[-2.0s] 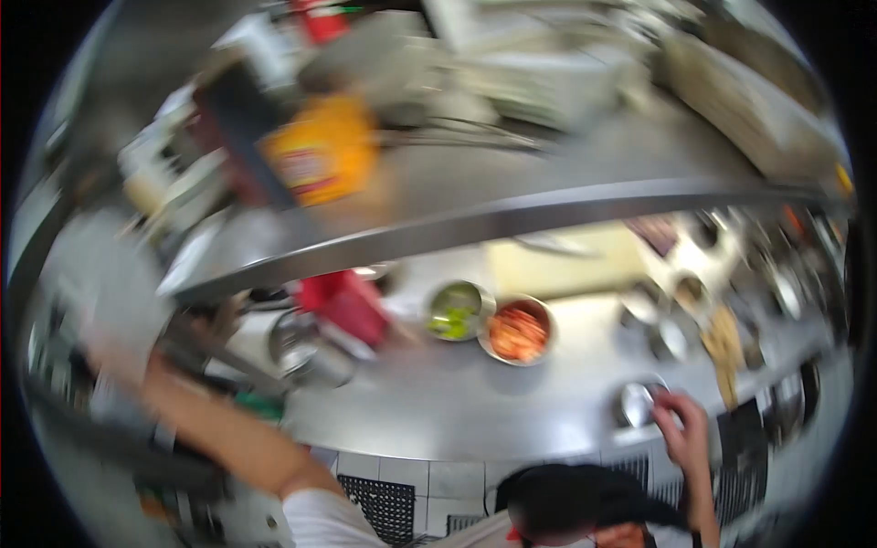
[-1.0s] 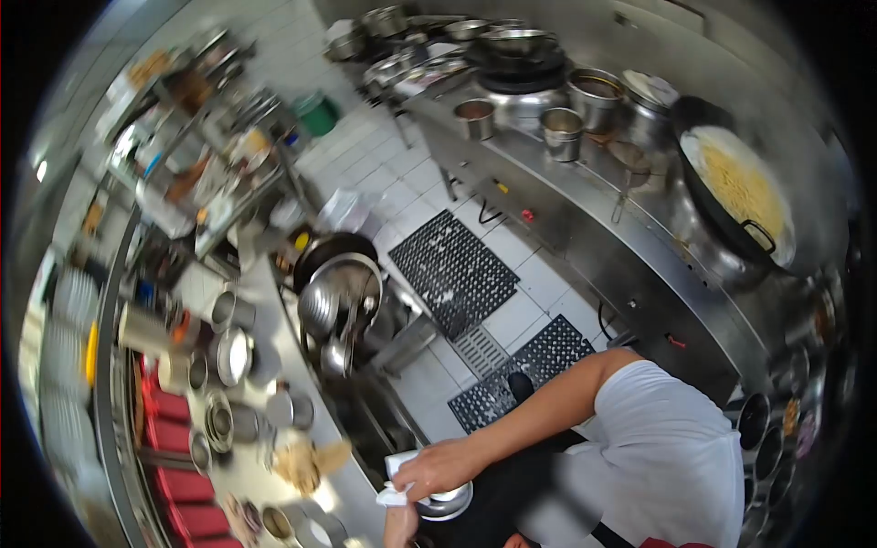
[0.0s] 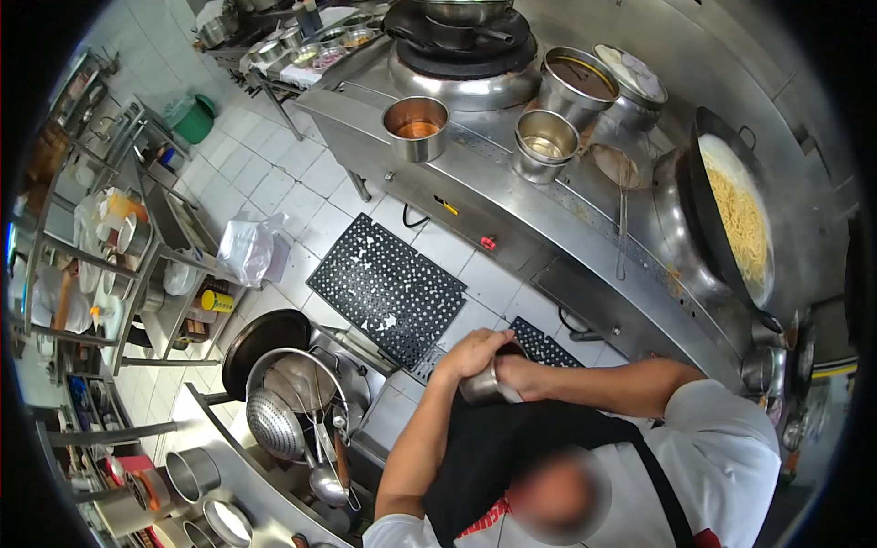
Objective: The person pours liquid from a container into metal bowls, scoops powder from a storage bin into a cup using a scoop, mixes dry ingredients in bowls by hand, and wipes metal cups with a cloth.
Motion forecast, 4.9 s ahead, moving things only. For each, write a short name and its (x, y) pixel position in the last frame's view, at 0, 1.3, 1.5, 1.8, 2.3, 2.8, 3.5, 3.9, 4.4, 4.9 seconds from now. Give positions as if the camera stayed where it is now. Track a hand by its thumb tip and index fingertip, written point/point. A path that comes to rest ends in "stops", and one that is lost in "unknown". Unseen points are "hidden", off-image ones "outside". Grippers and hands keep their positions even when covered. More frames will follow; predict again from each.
stainless steel cup: (491, 379) (255, 204) (224, 232) (189, 249) (144, 333) (142, 412) (143, 468) (130, 499) (134, 525) (163, 542)
white wiping cloth: hidden hidden (205, 208) hidden hidden hidden (113, 462) (115, 502) (134, 518) (149, 530)
left hand: (506, 332)/(504, 345) (231, 171)/(250, 192) (199, 201)/(223, 207) (159, 234)/(184, 232) (134, 345)/(143, 341) (139, 431)/(143, 420) (138, 467)/(143, 468) (125, 490)/(124, 489) (135, 523)/(134, 521) (159, 537)/(159, 536)
right hand: (480, 379)/(467, 374) (253, 209)/(250, 221) (200, 214)/(198, 221) (197, 235)/(197, 242) (153, 338)/(156, 347) (143, 412)/(147, 414) (111, 458)/(113, 461) (114, 498)/(117, 506) (131, 519)/(135, 522) (143, 533)/(148, 534)

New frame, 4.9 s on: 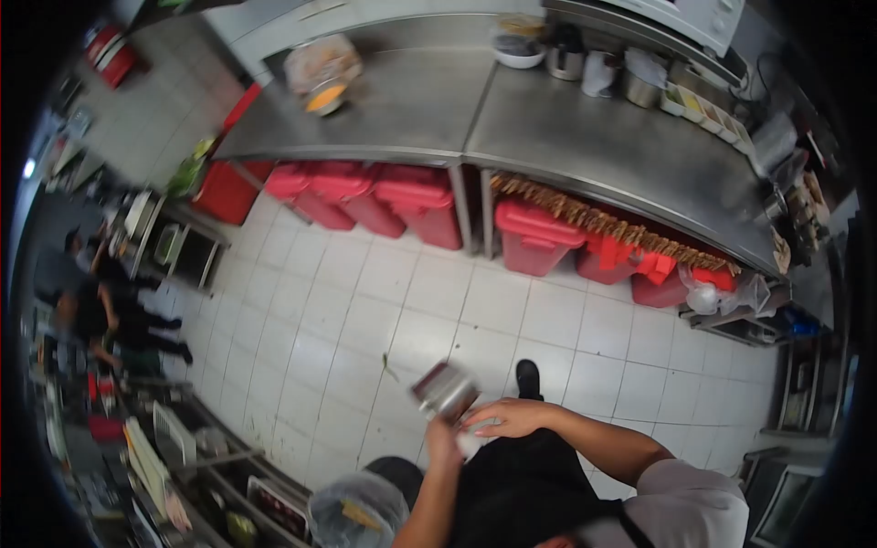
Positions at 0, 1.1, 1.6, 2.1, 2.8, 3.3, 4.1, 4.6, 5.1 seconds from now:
stainless steel cup: (445, 390) (480, 536) (435, 547) (427, 537) (430, 509) (442, 507) (453, 522) (458, 519) (477, 538)
red plastic storage bin: (534, 252) (543, 283) (551, 320) stops
red plastic bin lid: (540, 223) (548, 267) (551, 318) (561, 305) (535, 298) (475, 135) hidden hidden hidden
metal scoop: hidden hidden hidden hidden hidden (549, 279) (531, 327) (552, 335) (542, 337)
left hand: (447, 416)/(456, 409) (473, 546)/(455, 526) (430, 543)/(426, 531) (414, 539)/(421, 534) (414, 518)/(425, 514) (430, 516)/(435, 512) (439, 529)/(449, 533) (445, 522)/(446, 522) outside
right hand: (482, 425)/(475, 416) (581, 309)/(571, 310) (591, 358)/(587, 376) (615, 330)/(604, 343) (592, 303)/(589, 308) (545, 126)/(535, 133) (518, 328)/(518, 331) (564, 332)/(565, 332) (554, 330)/(554, 331)

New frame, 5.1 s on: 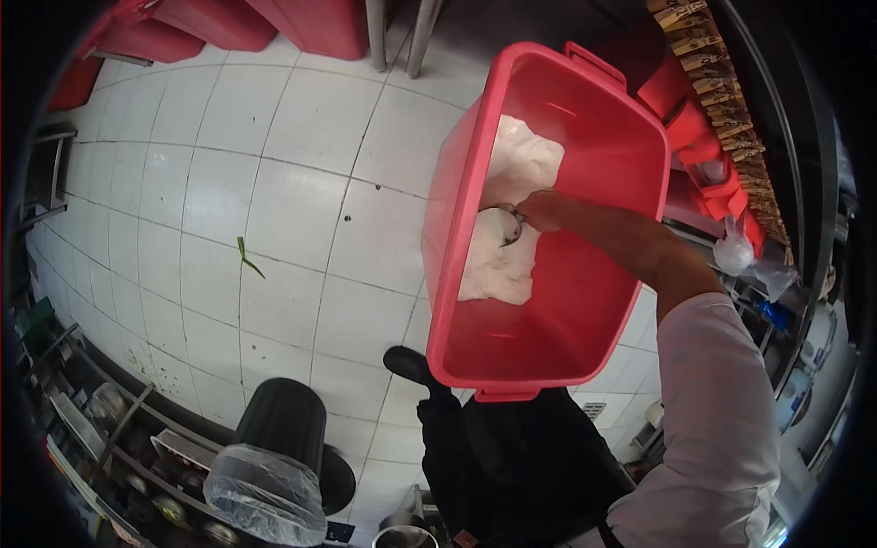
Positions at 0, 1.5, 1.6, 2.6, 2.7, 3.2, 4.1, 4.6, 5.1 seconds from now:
stainless steel cup: (406, 534) (491, 349) (560, 296) (549, 315) (549, 321) (564, 321) (528, 341) (559, 325) (511, 343)
white wiping cloth: hidden (494, 450) hidden hidden hidden (543, 435) (537, 435) (534, 435) (501, 444)
metal scoop: (499, 226) (633, 244) (644, 252) (612, 287) (624, 293) (674, 310) (602, 285) (645, 294) (648, 259)
left hand: outside (495, 387)/(410, 362) (578, 328)/(477, 302) (563, 345)/(481, 310) (564, 352)/(483, 314) (550, 360)/(482, 315) (541, 367)/(469, 320) (543, 360)/(476, 310) (460, 393)/(430, 340)
right hand: (524, 222)/(521, 221) (746, 290)/(740, 270) (766, 304)/(758, 278) (781, 384)/(775, 357) (795, 398)/(791, 375) unknown

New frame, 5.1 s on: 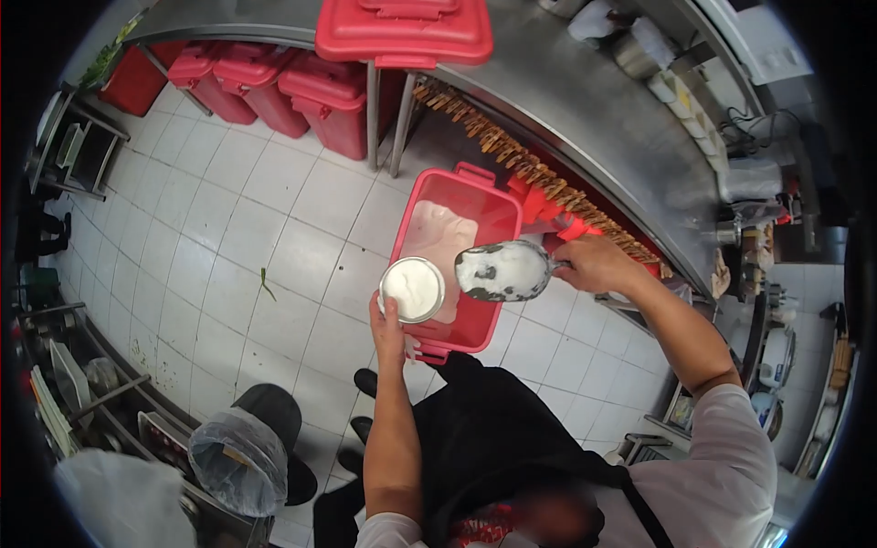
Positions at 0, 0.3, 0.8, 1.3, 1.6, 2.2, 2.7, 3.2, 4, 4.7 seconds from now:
stainless steel cup: (412, 289) (370, 343) (370, 374) (420, 294) (444, 279) (397, 309) (332, 414) (308, 334) (288, 378) (280, 475)
white wiping cloth: (411, 348) (382, 379) (385, 406) (417, 349) (440, 338) (403, 360) (368, 458) (357, 388) (338, 439) (319, 518)
red plastic bin lid: (404, 22) (404, 22) (404, 22) (404, 22) (404, 22) (404, 22) (412, 2) (455, 40) (523, 164) (461, 260)
metal scoop: (504, 271) (445, 272) (439, 293) (487, 278) (492, 278) (484, 273) (440, 260) (440, 260) (440, 260) hidden
left hand: (388, 300)/(380, 292) (349, 356)/(349, 344) (350, 385)/(348, 375) (399, 300)/(389, 296) (429, 283)/(412, 280) (373, 322)/(374, 313) (300, 441)/(305, 410) (281, 372)/(296, 345) (259, 409)/(279, 388) (253, 497)/(264, 473)
right hand: (558, 272)/(558, 269) (471, 259)/(471, 258) (469, 267)/(466, 265) (550, 262)/(547, 255) (563, 268)/(563, 270) (531, 262)/(530, 233) (423, 16)/outside (540, 98)/(540, 102) (640, 238)/(611, 221) (466, 345)/(472, 341)

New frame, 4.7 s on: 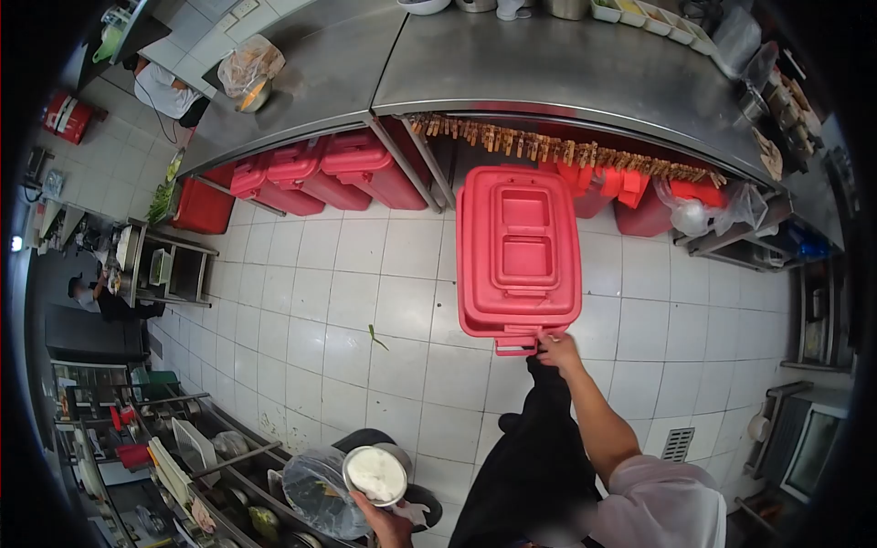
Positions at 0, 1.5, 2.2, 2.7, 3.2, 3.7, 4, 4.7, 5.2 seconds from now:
stainless steel cup: (375, 474) (429, 429) (446, 382) (436, 449) outside outside outside outside outside
white wiping cloth: (412, 515) (458, 482) (473, 482) (485, 482) outside outside outside outside outside
red plastic storage bin: (515, 267) (535, 245) (516, 200) (507, 199) (507, 199) hidden hidden hidden hidden
red plastic bin lid: (519, 252) (522, 224) (528, 184) (499, 178) (499, 178) hidden hidden hidden hidden
left hand: (345, 492)/(362, 475) (399, 449)/(410, 431) (417, 390)/(419, 374) (402, 485)/(411, 452) outside outside outside outside outside
right hand: (547, 326)/(555, 324) (552, 231)/(548, 219) (570, 261)/(572, 238) (536, 254)/(531, 255) (556, 387)/(558, 391) outside outside outside outside

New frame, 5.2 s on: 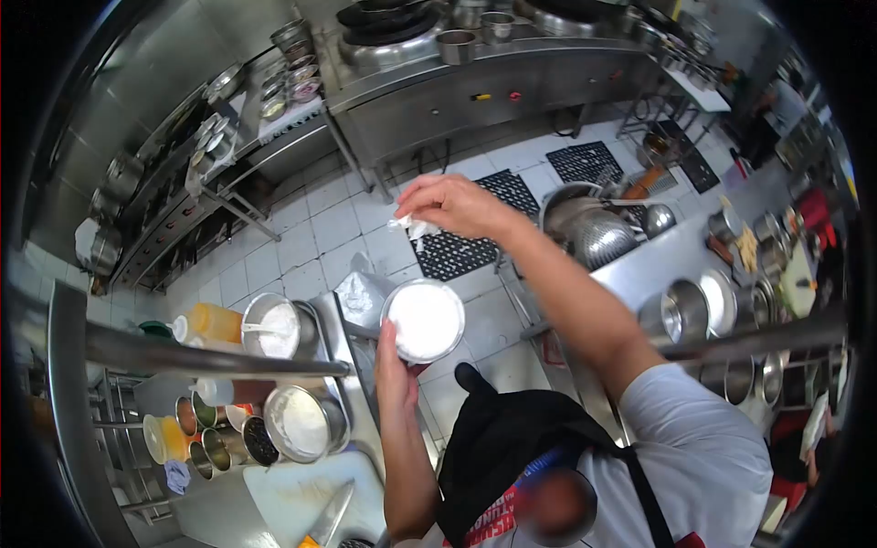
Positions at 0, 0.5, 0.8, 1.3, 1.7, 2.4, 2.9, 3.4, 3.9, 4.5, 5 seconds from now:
stainless steel cup: (422, 321) (410, 158) (413, 101) (452, 63) (500, 59) (579, 55) (624, 60) (649, 69) (691, 100) (722, 101) (728, 97)
white wiping cloth: (414, 227) (418, 113) (431, 78) (505, 63) (511, 31) (596, 33) (638, 60) (689, 117) (749, 143) hidden hidden
left hand: (384, 321)/(403, 314) (376, 145)/(394, 158) (390, 93)/(402, 111) (435, 58)/(435, 76) (482, 49)/(486, 66) (570, 38)/(580, 57) (614, 46)/(620, 62) (643, 55)/(646, 71) (687, 86)/(690, 101) (704, 86)/(703, 102) (692, 79)/(688, 88)
right hand: (420, 221)/(407, 217) (420, 118)/(413, 118) (442, 85)/(435, 85) (518, 77)/(513, 77) (515, 44)/(516, 46) (597, 48)/(596, 45) (642, 72)/(643, 75) (690, 132)/(691, 135) (727, 123)/(727, 131) (731, 107)/(730, 110) (735, 104)/(733, 106)

